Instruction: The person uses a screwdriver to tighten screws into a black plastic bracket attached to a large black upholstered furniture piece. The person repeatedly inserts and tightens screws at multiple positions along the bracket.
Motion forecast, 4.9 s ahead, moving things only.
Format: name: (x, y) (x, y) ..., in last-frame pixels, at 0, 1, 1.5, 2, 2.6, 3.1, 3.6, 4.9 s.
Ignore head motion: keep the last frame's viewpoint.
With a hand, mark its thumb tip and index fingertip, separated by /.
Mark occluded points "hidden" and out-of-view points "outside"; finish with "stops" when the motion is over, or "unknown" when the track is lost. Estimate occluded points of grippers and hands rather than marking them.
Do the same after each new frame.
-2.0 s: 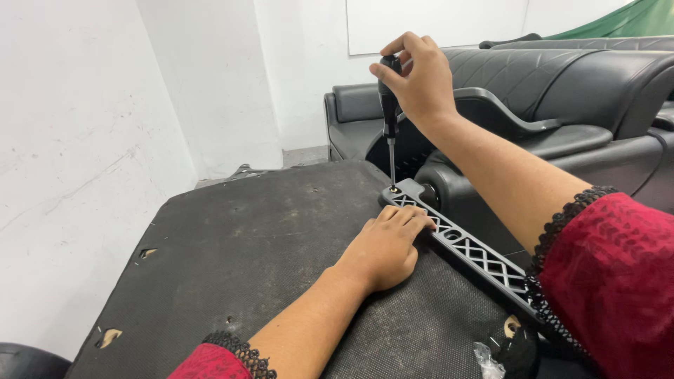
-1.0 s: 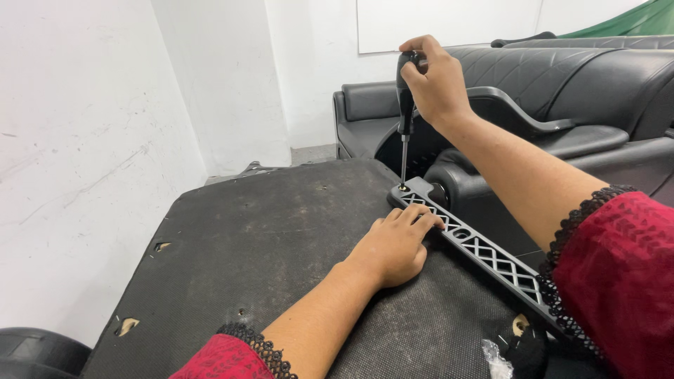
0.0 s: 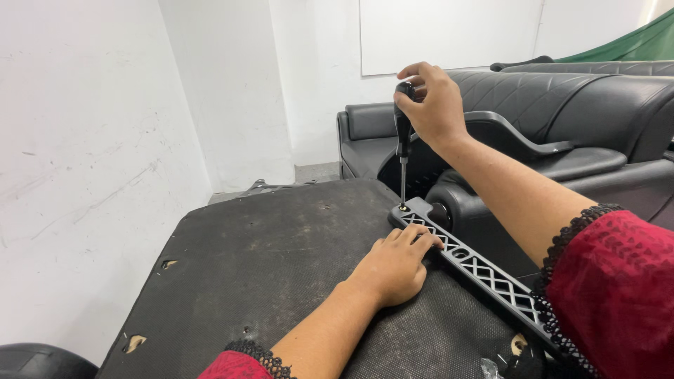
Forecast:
right hand: (398, 95)/(403, 80) (387, 95)/(395, 85) (394, 91)/(390, 81) (388, 90)/(398, 82) (396, 88)/(402, 86) (391, 98)/(394, 85) (388, 104)/(397, 87) (384, 96)/(392, 83)

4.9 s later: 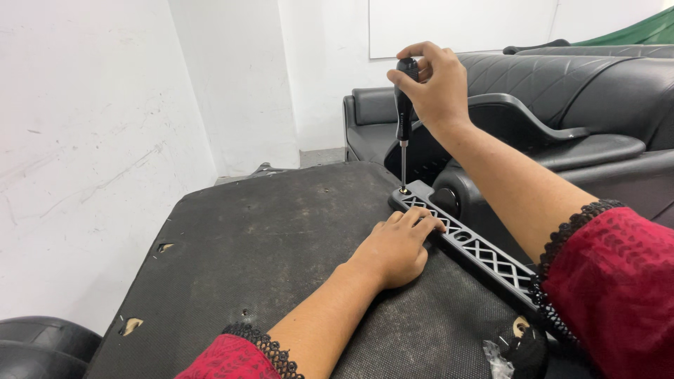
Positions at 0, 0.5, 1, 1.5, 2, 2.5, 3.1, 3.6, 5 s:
right hand: (392, 73)/(400, 59) (400, 69)/(414, 56) (398, 80)/(410, 58) (402, 82)/(405, 56) (406, 68)/(414, 45) (396, 76)/(409, 59) (381, 82)/(386, 60) (399, 74)/(399, 55) (411, 76)/(410, 52)

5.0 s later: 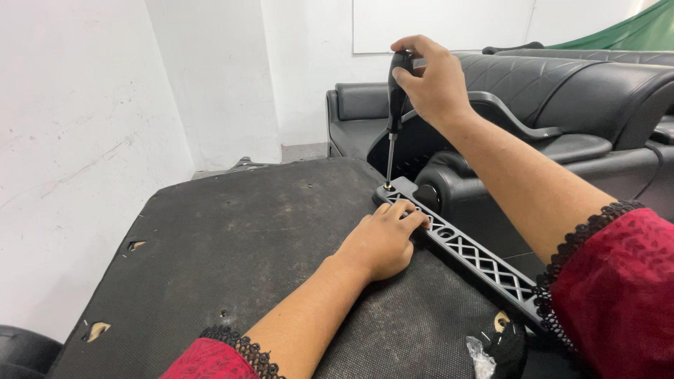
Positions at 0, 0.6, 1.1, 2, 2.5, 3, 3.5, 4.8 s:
right hand: (398, 71)/(398, 47) (396, 74)/(406, 48) (381, 79)/(391, 52) (388, 63)/(402, 52) (398, 65)/(396, 49) (393, 62)/(400, 51) (384, 62)/(392, 51) (390, 61)/(395, 46)

